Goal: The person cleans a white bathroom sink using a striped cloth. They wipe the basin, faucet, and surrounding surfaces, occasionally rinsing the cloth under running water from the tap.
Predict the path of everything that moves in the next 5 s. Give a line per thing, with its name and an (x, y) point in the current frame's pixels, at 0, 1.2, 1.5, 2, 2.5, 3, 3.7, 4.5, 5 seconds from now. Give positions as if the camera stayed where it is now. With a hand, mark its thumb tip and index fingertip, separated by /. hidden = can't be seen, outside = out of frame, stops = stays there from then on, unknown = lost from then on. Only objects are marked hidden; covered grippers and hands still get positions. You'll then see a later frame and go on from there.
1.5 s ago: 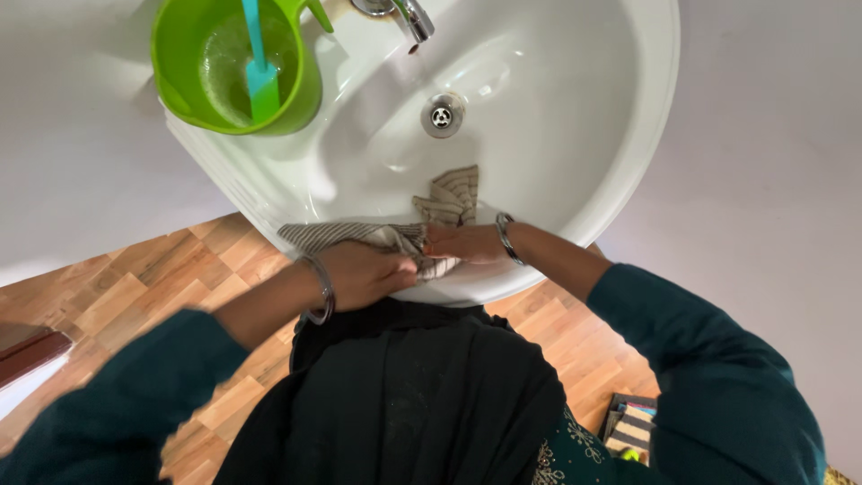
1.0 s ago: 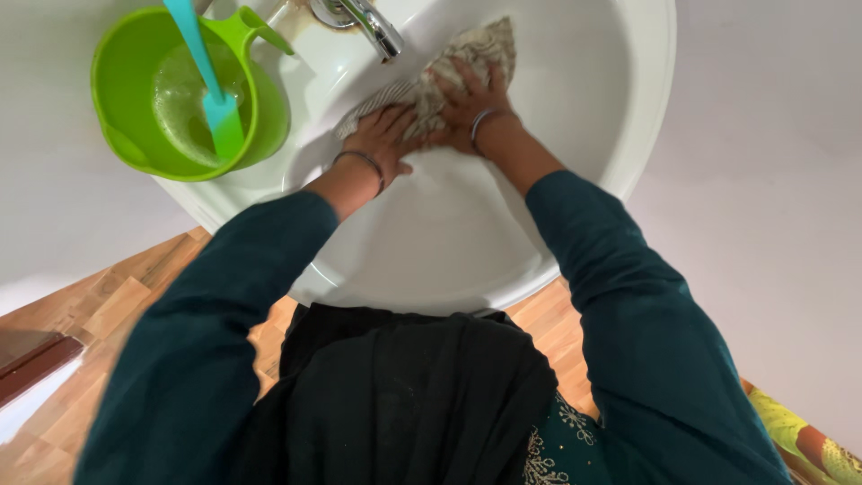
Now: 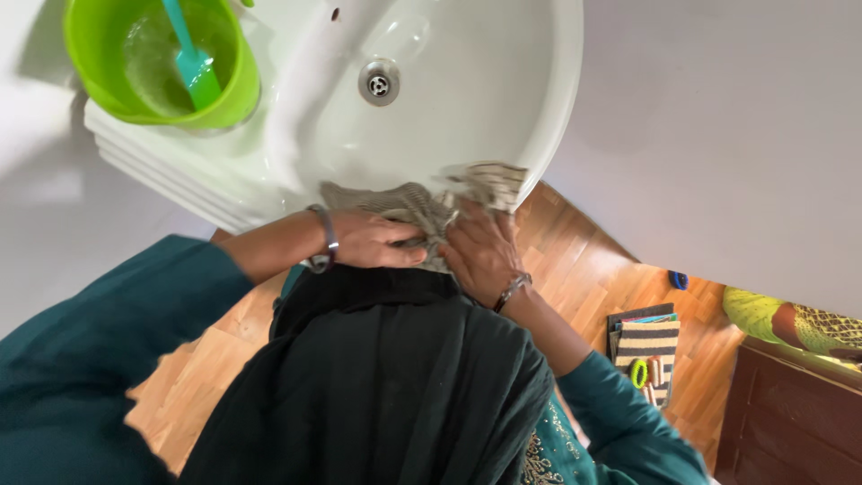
striped beige cloth: (428, 205) outside (322, 68) (345, 157) (411, 50) (443, 110) (512, 159) outside outside
left hand: (420, 261)/(421, 234) (379, 103)/(351, 49) (349, 184)/(314, 169) (371, 234)/(359, 219) (414, 134)/(414, 98) (435, 171)/(435, 147) (496, 208)/(508, 176) outside outside
right hand: (443, 249)/(449, 232) outside (283, 122)/(249, 55) (331, 202)/(303, 167) (398, 84)/(392, 41) (422, 149)/(431, 104) (517, 176)/(555, 128) outside outside

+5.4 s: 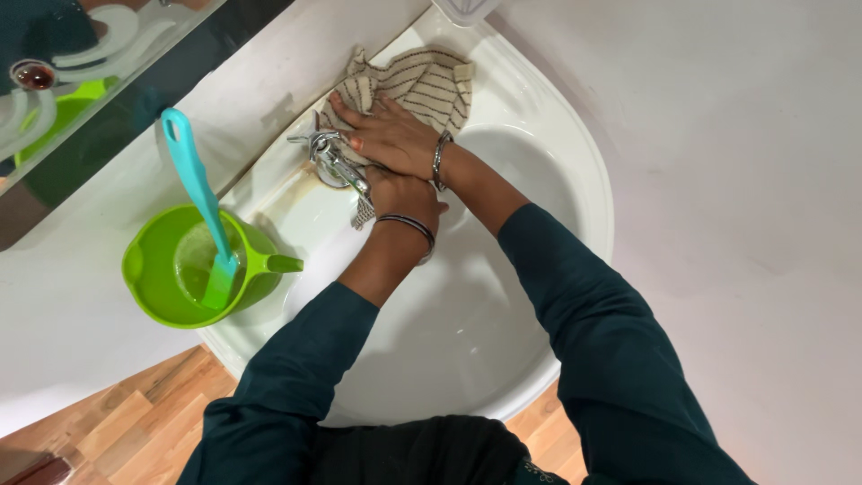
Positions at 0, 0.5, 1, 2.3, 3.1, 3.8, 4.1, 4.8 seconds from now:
striped beige cloth: (404, 97) (423, 54) (447, 56) (460, 461) (303, 396) (297, 407) (415, 445) outside
left hand: (445, 211)/(413, 186) (486, 103)/(456, 72) (527, 97)/(492, 36) outside (240, 442)/(256, 418) (260, 469)/(266, 449) (371, 468)/(382, 459) outside
right hand: (348, 143)/(332, 138) (433, 2)/outside outside (482, 465)/(532, 454) (279, 422)/(299, 384) (329, 433)/(323, 404) (434, 464)/(457, 436) outside

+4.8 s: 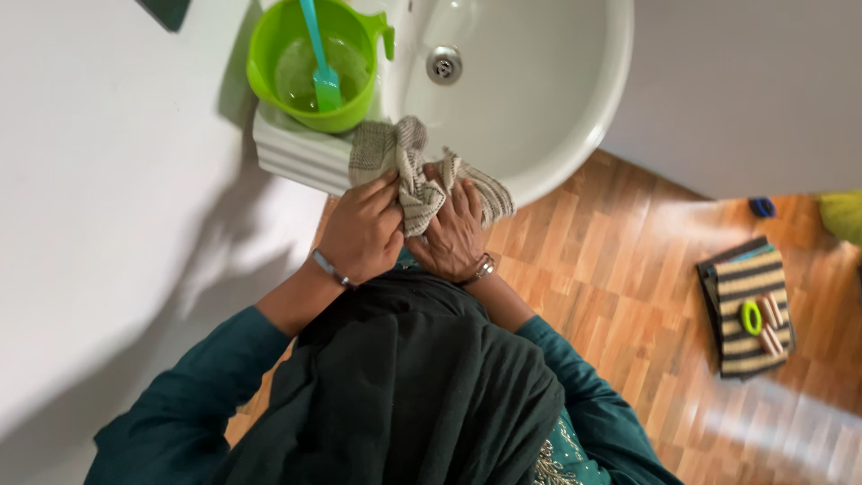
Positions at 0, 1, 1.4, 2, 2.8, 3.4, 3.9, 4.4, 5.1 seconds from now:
striped beige cloth: (420, 175) (374, 128) (368, 115) (418, 201) (580, 134) (490, 209) (493, 104) outside (387, 80)
green plastic mug with turquoise brush: (317, 65) (335, 4) (353, 12) (318, 44) (255, 138) stops
left hand: (403, 219)/(404, 198) (324, 53)/(332, 37) (336, 42)/(343, 25) (348, 99)/(348, 103) (556, 213)/(565, 147) (428, 225)/(423, 215) (526, 130)/(509, 92) (465, 4)/outside (416, 167)/(391, 137)
right hand: (404, 233)/(415, 180) (328, 83)/(323, 53) (333, 140)/(326, 131) (437, 226)/(429, 197) (583, 63)/(588, 43) (434, 236)/(438, 225) (518, 123)/(503, 89) outside (378, 126)/(347, 82)

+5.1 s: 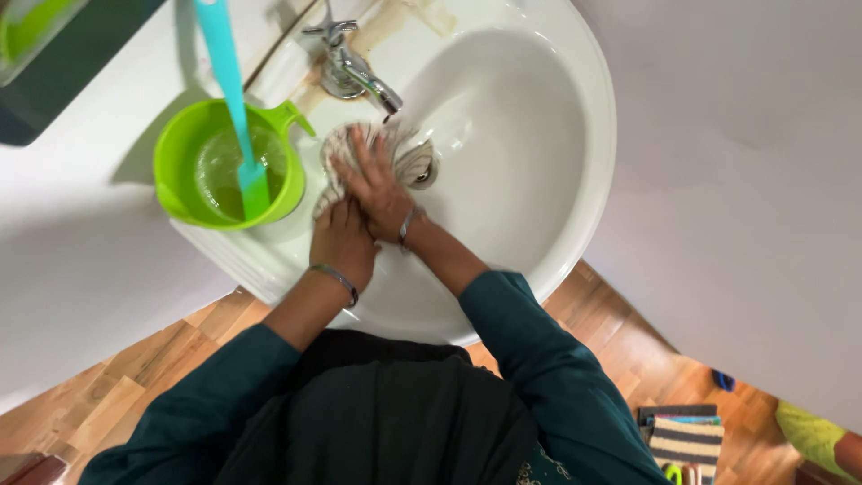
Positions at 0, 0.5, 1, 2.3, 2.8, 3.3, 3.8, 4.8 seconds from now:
striped beige cloth: (374, 162) (432, 227) (384, 183) (555, 335) (420, 260) (424, 290) (538, 128) (525, 296)
left hand: (378, 247)/(363, 212) (427, 296)/(424, 276) (446, 323)/(437, 306) (396, 346)/(408, 320) (383, 244)/(383, 222) (407, 327)/(418, 292) (535, 171)/(539, 125) (495, 348)/(527, 300)
right hand: (354, 199)/(333, 155) (441, 240)/(424, 220) (407, 178)/(395, 156) (610, 354)/(586, 321) (506, 258)/(509, 228) (424, 345)/(423, 298) (530, 183)/(542, 133) (483, 345)/(536, 312)

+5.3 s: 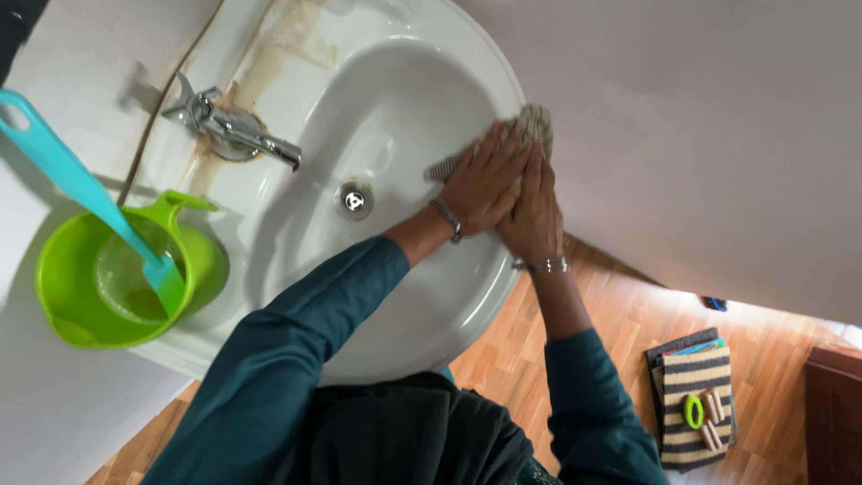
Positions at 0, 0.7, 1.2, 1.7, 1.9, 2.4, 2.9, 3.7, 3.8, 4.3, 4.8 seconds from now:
striped beige cloth: (505, 145) outside (272, 48) (414, 46) (450, 153) (412, 122) (335, 145) (492, 328) (504, 325) (557, 177) (500, 247)
left hand: (516, 191)/(528, 146) (344, 10)/outside (348, 88)/(320, 43) (442, 127)/(439, 79) (480, 223)/(480, 192) (425, 168)/(424, 146) (312, 204)/(298, 169) (467, 421)/(465, 354) (476, 418)/(473, 351) (566, 251)/(560, 208) (484, 200)/(485, 177)
right hand: (495, 191)/(538, 141) (330, 34)/outside (310, 112)/(274, 52) (449, 106)/(441, 52) (472, 215)/(481, 193) (426, 150)/(422, 109) (299, 185)/(302, 126) (454, 388)/(463, 338) (460, 381)/(473, 334) (539, 218)/(560, 181) (478, 190)/(474, 155)

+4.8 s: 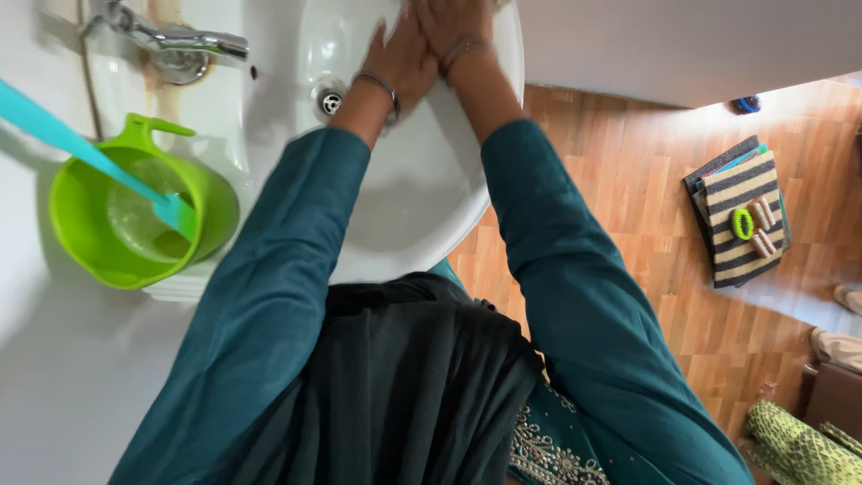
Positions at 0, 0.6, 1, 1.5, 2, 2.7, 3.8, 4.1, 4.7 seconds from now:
striped beige cloth: (460, 111) (401, 230) (457, 126) (359, 40) (369, 169) (391, 142) (447, 135) (374, 181) (250, 218)
left hand: (434, 63)/(431, 37) (397, 250)/(384, 252) (450, 159)/(454, 149) (366, 92)/(352, 51) (362, 208)/(357, 204) (395, 199)/(396, 180) (447, 189)/(439, 173) (357, 251)/(359, 220) (205, 278)/(204, 281)
right hand: (432, 59)/(417, 16) (394, 273)/(397, 259) (447, 170)/(449, 134) (368, 101)/(346, 29) (359, 230)/(355, 196) (410, 189)/(374, 156) (442, 183)/(453, 143) (363, 248)/(372, 202) (257, 264)/(217, 243)

